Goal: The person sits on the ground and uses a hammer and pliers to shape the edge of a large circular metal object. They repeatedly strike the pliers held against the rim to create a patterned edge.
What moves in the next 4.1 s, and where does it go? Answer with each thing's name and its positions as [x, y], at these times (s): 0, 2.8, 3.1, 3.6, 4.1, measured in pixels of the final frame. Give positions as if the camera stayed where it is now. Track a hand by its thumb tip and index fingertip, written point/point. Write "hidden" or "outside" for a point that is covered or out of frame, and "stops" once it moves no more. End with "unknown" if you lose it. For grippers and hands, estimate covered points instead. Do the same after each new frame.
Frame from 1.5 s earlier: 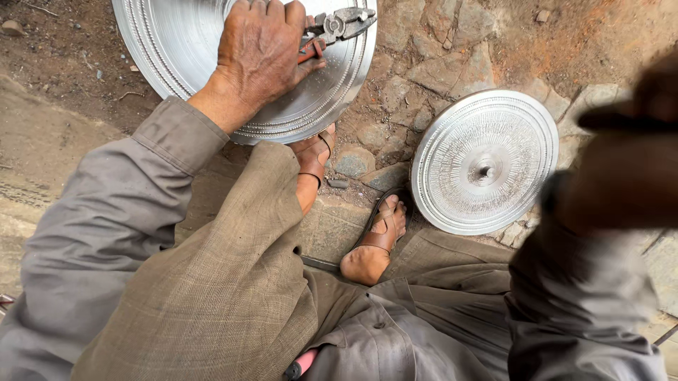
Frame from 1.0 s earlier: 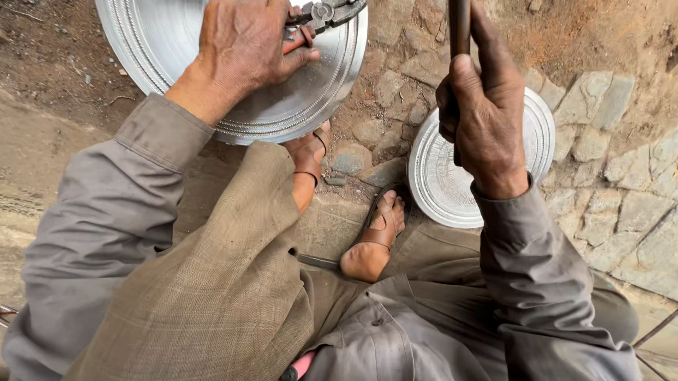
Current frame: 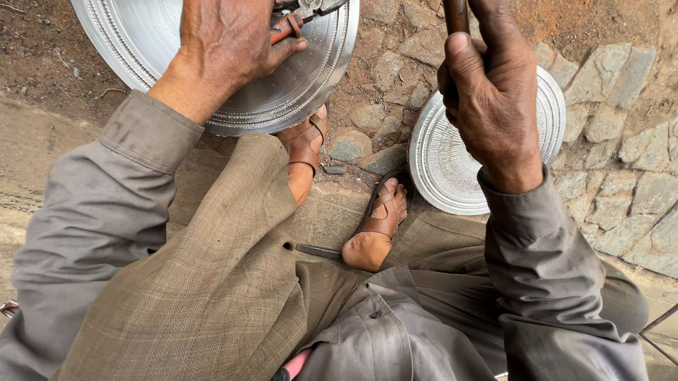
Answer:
red-handled pliers gripping a small punch: [297, 13] hidden [307, 14] [297, 13] [328, 98]
small wooden-handled hammer: [456, 19] [426, 32] [483, 38] [395, 83] [384, 127]
right hand: [462, 43]/outside [468, 64]/[495, 11] [453, 39]/outside [381, 84]/[395, 61] [364, 82]/[362, 84]

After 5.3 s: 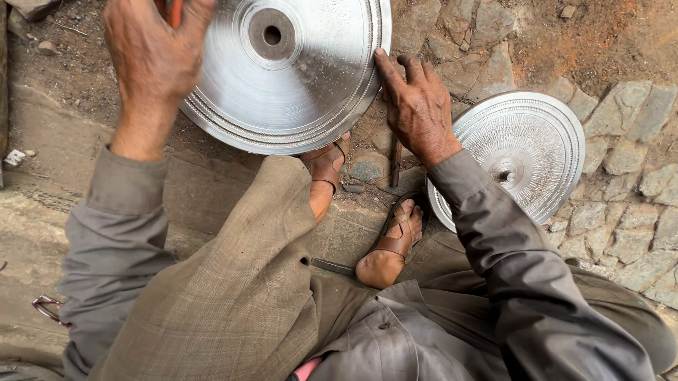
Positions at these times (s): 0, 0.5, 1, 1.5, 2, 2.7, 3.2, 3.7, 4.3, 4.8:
red-handled pliers gripping a small punch: [175, 11] [154, 10] [135, 9] outside outside [305, 41] [295, 22] [287, 18] outside outside
small wooden-handled hammer: [396, 153] [396, 153] [396, 153] [396, 153] [396, 153] [396, 153] [396, 153] [396, 153] [411, 119] [418, 114]
large shiny metal disc with center hole: [271, 36] [265, 33] [259, 29] [261, 37] [264, 34] [263, 28] stops
right hand: [380, 89]/[377, 46] [390, 52]/[393, 38] [362, 65]/[365, 35] [373, 7]/outside outside [352, 18]/[344, 23] outside [415, 34]/[414, 45] [390, 95]/[408, 91] [393, 87]/[407, 89]

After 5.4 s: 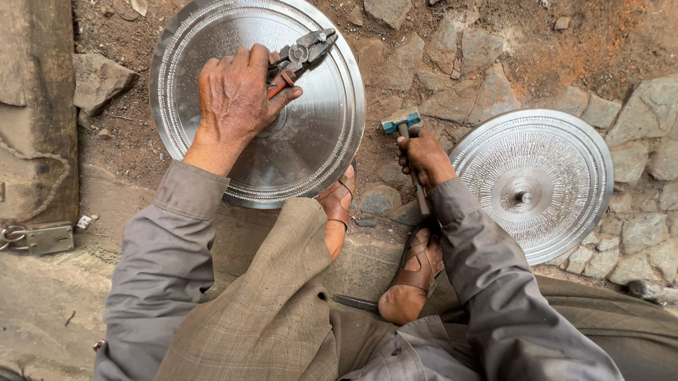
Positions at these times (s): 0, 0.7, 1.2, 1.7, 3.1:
small wooden-handled hammer: [411, 157] [337, 5] [381, 56] [398, 70] [376, 134]
left hand: [317, 89]/[271, 52] [309, 91]/[264, 60] [308, 92]/[263, 63] [306, 93]/[264, 65] [311, 96]/[262, 70]
right hand: [390, 128]/[392, 122] [419, 35]/outside [414, 75]/[421, 20] [417, 89]/[419, 50] [432, 25]/outside

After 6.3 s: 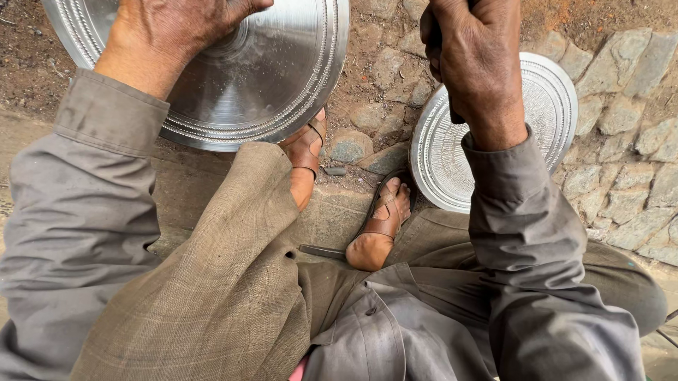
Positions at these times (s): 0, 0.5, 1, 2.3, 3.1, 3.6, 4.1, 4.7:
red-handled pliers gripping a small punch: hidden hidden hidden [307, 35] outside outside outside outside
small wooden-handled hammer: [456, 111] [656, 49] outside [383, 119] [383, 119] [387, 56] [386, 58] outside
right hand: outside/[435, 37] outside outside [349, 15]/[345, 8] outside [360, 54]/[390, 33] [359, 46]/[375, 43] outside

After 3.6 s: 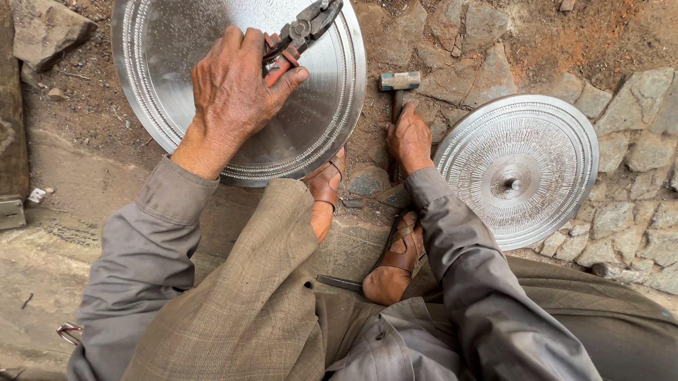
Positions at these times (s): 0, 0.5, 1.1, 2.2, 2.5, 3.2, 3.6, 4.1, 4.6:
red-handled pliers gripping a small punch: [293, 42] [294, 40] [298, 43] [307, 52] [307, 51] [303, 50] [307, 52] stops
small wooden-handled hammer: [397, 114] [396, 116] [434, 60] [394, 46] [425, 51] [429, 57] [415, 63] [344, 69] [425, 59]
left hand: [307, 79]/[265, 51] [303, 79]/[265, 51] [309, 78]/[267, 52] [313, 78]/[272, 60] [317, 83]/[275, 58] [314, 81]/[272, 56] [317, 85]/[274, 62] [313, 74]/[273, 61] [318, 87]/[277, 64]
right hand: [375, 108]/[401, 91] [373, 103]/[388, 99] [427, 68]/[432, 45] [417, 68]/[418, 19] [437, 68]/[448, 14] [430, 70]/[444, 26] [426, 81]/[434, 37] [411, 54]/outside [438, 75]/[449, 29]

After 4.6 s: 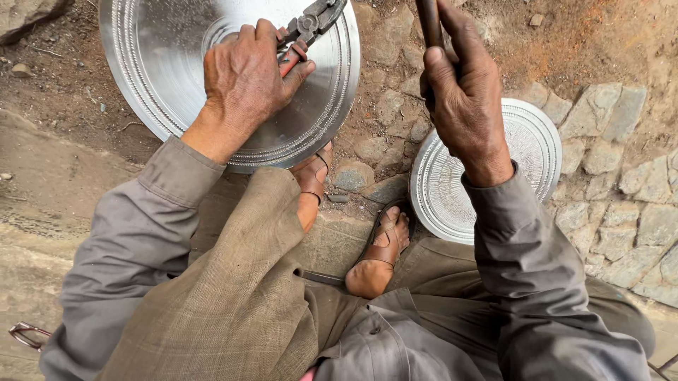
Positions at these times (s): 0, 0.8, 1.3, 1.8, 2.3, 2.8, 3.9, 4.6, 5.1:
red-handled pliers gripping a small punch: [302, 34] [305, 41] [306, 35] [304, 40] [310, 43] [307, 36] [311, 46] [308, 44] [303, 51]
small wooden-handled hammer: [430, 30] [615, 110] [422, 35] [435, 44] [624, 111] [431, 36] [619, 124] [460, 48] [456, 53]
right hand: [434, 57]/[446, 12] [550, 5]/outside [429, 67]/[424, 35] [439, 67]/[445, 27] [609, 14]/outside [441, 69]/[424, 54] [617, 34]/outside [461, 73]/[445, 71] [456, 69]/[445, 69]

